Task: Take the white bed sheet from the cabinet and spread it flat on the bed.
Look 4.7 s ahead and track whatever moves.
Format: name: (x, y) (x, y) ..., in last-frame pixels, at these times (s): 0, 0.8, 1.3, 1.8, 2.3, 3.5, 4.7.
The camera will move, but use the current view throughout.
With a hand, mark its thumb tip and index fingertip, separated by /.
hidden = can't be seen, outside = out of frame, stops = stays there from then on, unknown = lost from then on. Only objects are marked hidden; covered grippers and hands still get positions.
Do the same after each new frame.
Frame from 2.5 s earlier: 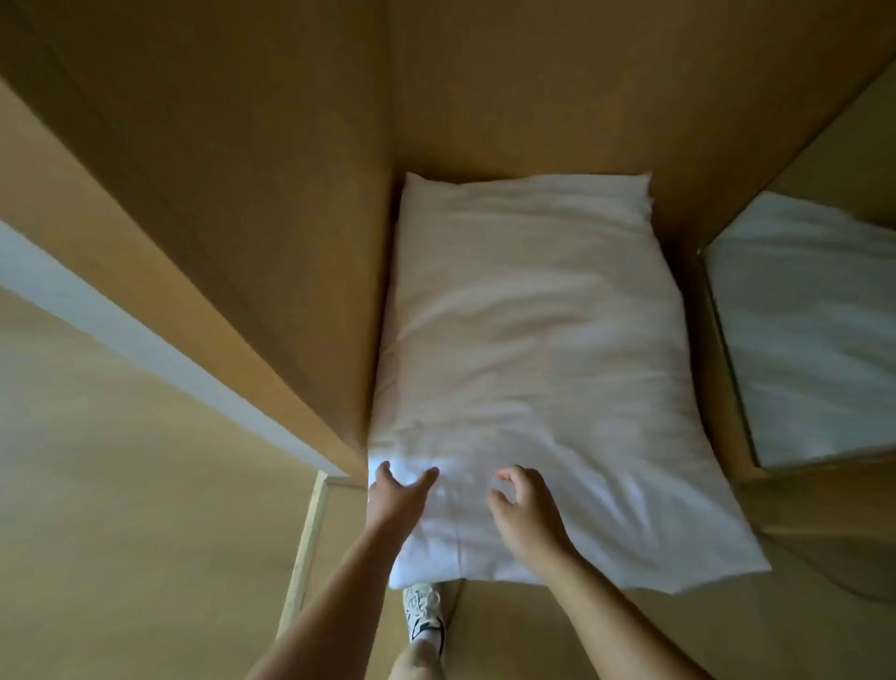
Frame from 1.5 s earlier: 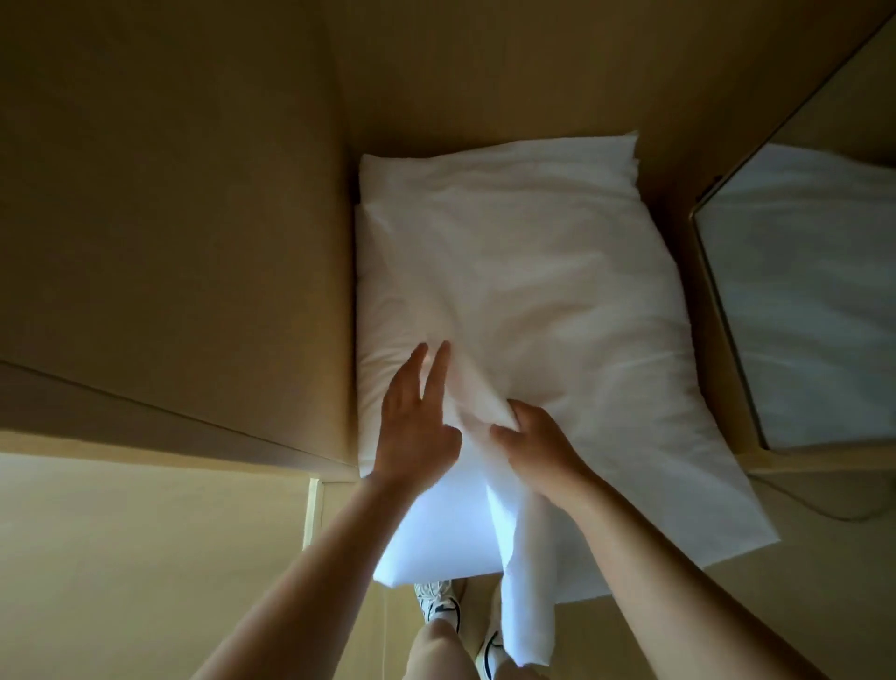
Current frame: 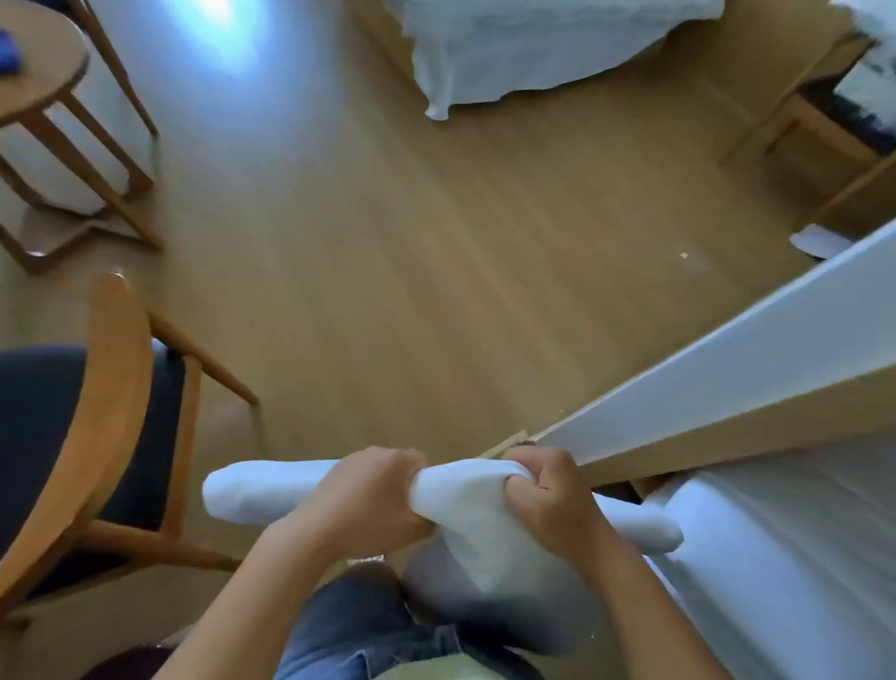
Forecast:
white bed sheet: (476, 533) (301, 108) outside outside outside outside outside
left hand: (427, 512)/(415, 506) (247, 89)/(266, 89) outside outside outside outside outside
right hand: (513, 482)/(529, 499) (347, 105)/(324, 90) outside outside outside outside outside

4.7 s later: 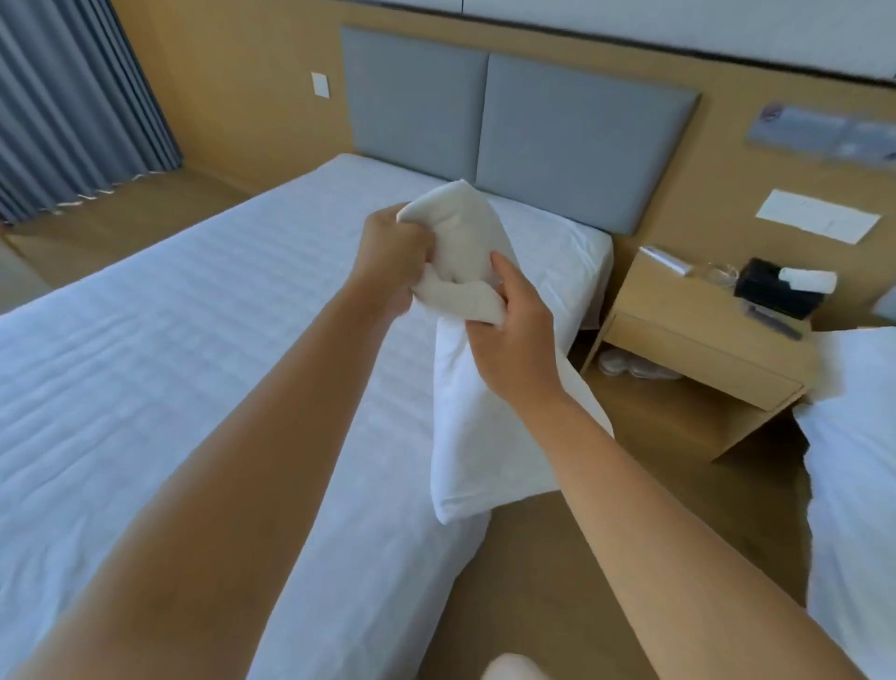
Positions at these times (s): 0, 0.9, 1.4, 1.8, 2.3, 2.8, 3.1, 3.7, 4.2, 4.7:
white bed sheet: (476, 379) (381, 311) (311, 369) (322, 417) (323, 429) (311, 405) (307, 399) (160, 412) (191, 450) (253, 441)
left hand: (421, 261)/(433, 242) (390, 387)/(343, 391) (283, 468)/(292, 470) (388, 552)/(366, 507) (386, 489)/(390, 497) (370, 435)/(363, 434) (286, 389)/(292, 398) outside (212, 541)/(168, 602) (379, 400)/(346, 416)
right hand: (470, 302)/(490, 252) (380, 352)/(379, 346) (214, 444)/(213, 438) (370, 504)/(352, 493) (392, 468)/(400, 455) (348, 417)/(358, 418) (347, 414)/(350, 395) outside (270, 463)/(253, 449) (370, 351)/(373, 328)

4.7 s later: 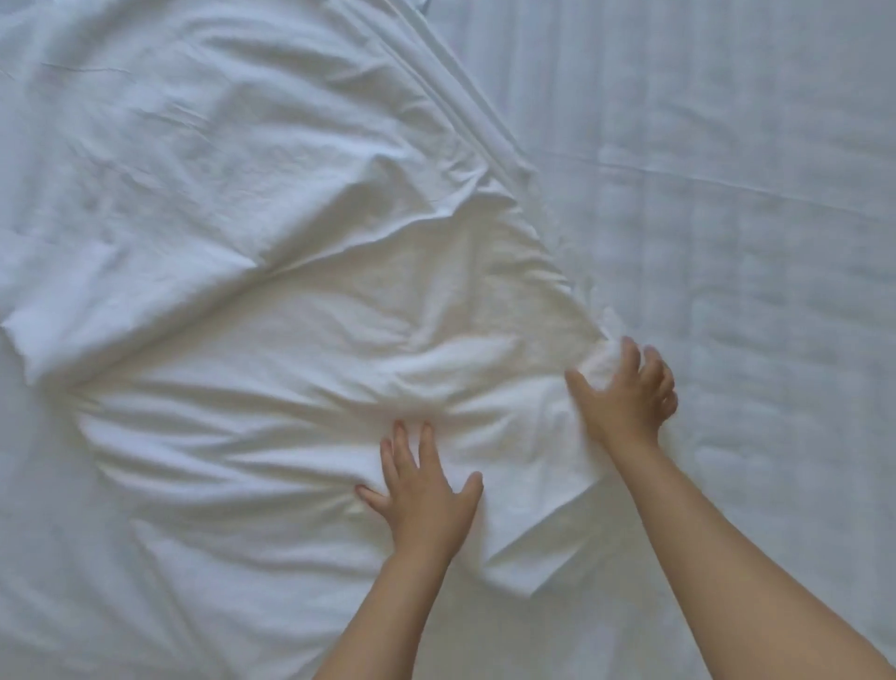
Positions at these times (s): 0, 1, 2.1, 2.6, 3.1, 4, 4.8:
white bed sheet: (294, 308) (387, 357) (66, 443) (147, 427) (312, 396) (412, 378) (336, 427)
left hand: (473, 465)/(421, 415) (589, 400)/(579, 391) outside (63, 656)/outside (521, 563)/(498, 493) (551, 426)/(566, 429) (526, 482)/(551, 469)
right hand: (569, 374)/(625, 346) (609, 480)/(612, 462) outside (196, 596)/(208, 552) (606, 511)/(651, 535) (608, 491)/(633, 434) (606, 471)/(607, 490)

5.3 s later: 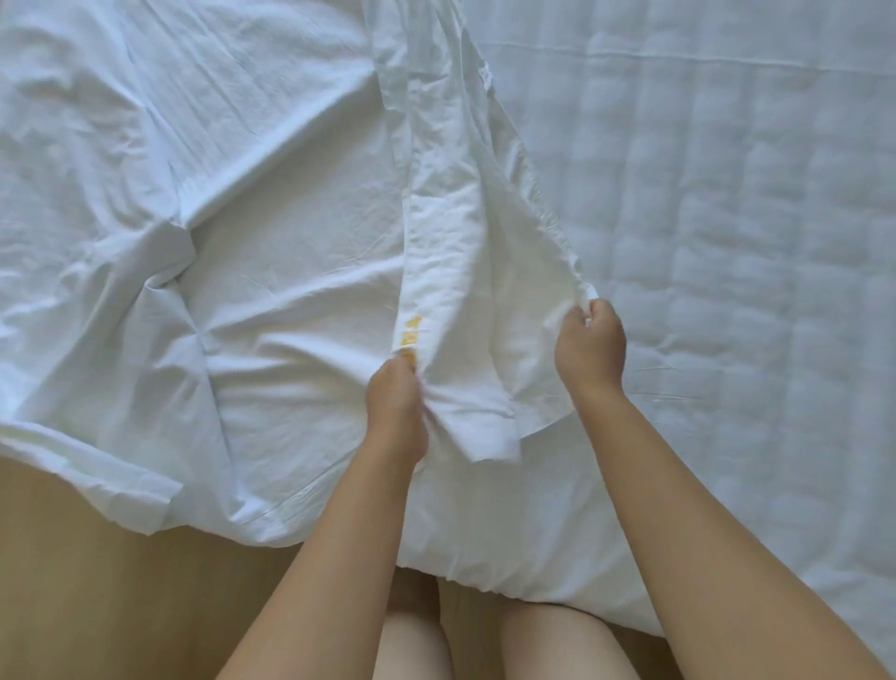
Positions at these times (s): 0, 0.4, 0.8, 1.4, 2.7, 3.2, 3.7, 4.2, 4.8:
white bed sheet: (280, 266) (293, 262) (274, 224) (382, 230) outside outside outside outside (851, 423)
left hand: (415, 361)/(431, 356) (468, 355)/(412, 318) (497, 242)/(478, 233) (613, 213)/(632, 218) outside outside outside outside (657, 351)/(623, 314)
right hand: (574, 309)/(567, 317) (504, 290)/(550, 285) (492, 304)/(490, 312) (581, 173)/(575, 185) outside outside outside outside (709, 350)/(736, 358)

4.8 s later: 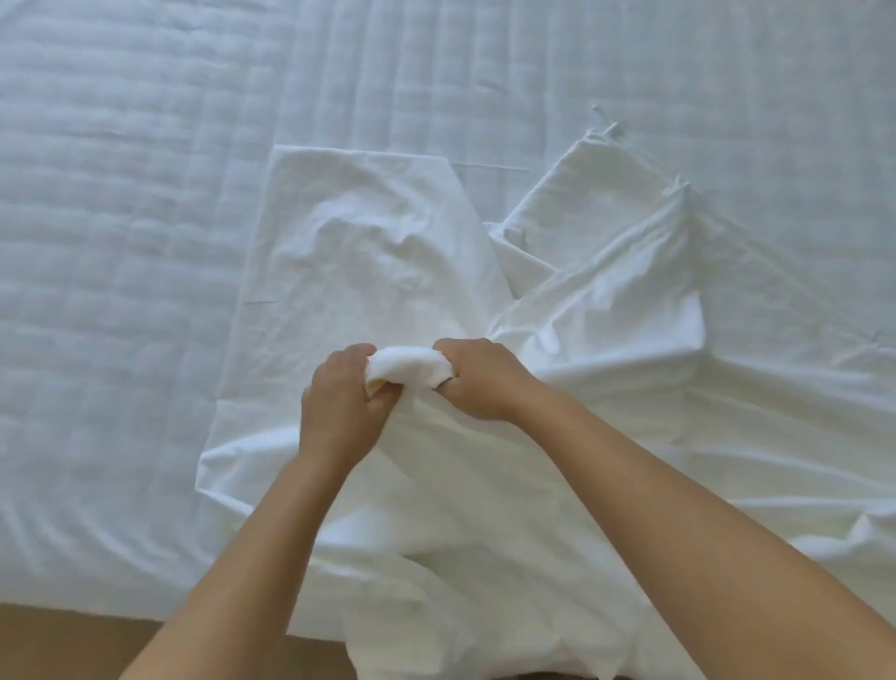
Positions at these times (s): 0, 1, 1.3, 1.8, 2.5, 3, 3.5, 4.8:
white bed sheet: (532, 421) (466, 411) (481, 412) (524, 399) outside (733, 81) (742, 59) (829, 309)
left hand: (396, 377)/(376, 350) (461, 458)/(462, 449) (349, 327)/(358, 338) (467, 434)/(424, 397) outside (765, 74)/(742, 49) (769, 166)/(747, 134) outside
right hand: (426, 372)/(442, 376) (396, 250)/(406, 265) (447, 312)/(476, 229) (496, 340)/(505, 313) outside (818, 56)/(860, 28) (841, 55)/(878, 20) outside

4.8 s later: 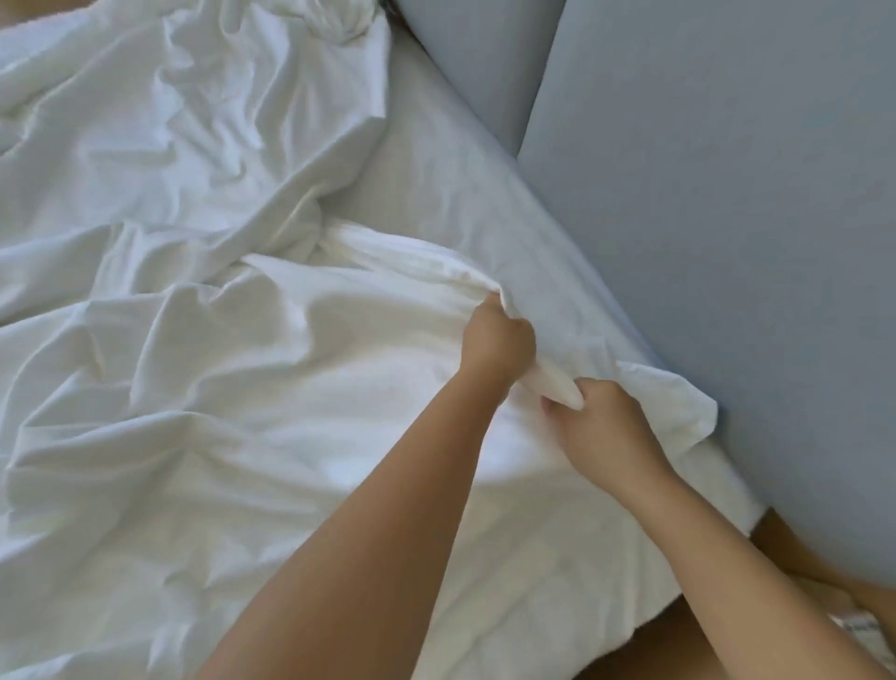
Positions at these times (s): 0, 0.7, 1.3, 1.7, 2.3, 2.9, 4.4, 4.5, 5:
white bed sheet: (266, 351) (444, 407) (485, 426) (541, 444) (405, 468) (133, 538) outside outside outside
left hand: (504, 330)/(516, 310) (598, 548)/(584, 478) (679, 568)/(655, 484) (758, 539)/(778, 549) (609, 609)/(588, 548) outside outside outside outside
right hand: (548, 385)/(552, 423) (657, 424)/(654, 423) (720, 455)/(723, 481) outside/(744, 578) (739, 616)/(774, 537) outside outside outside outside

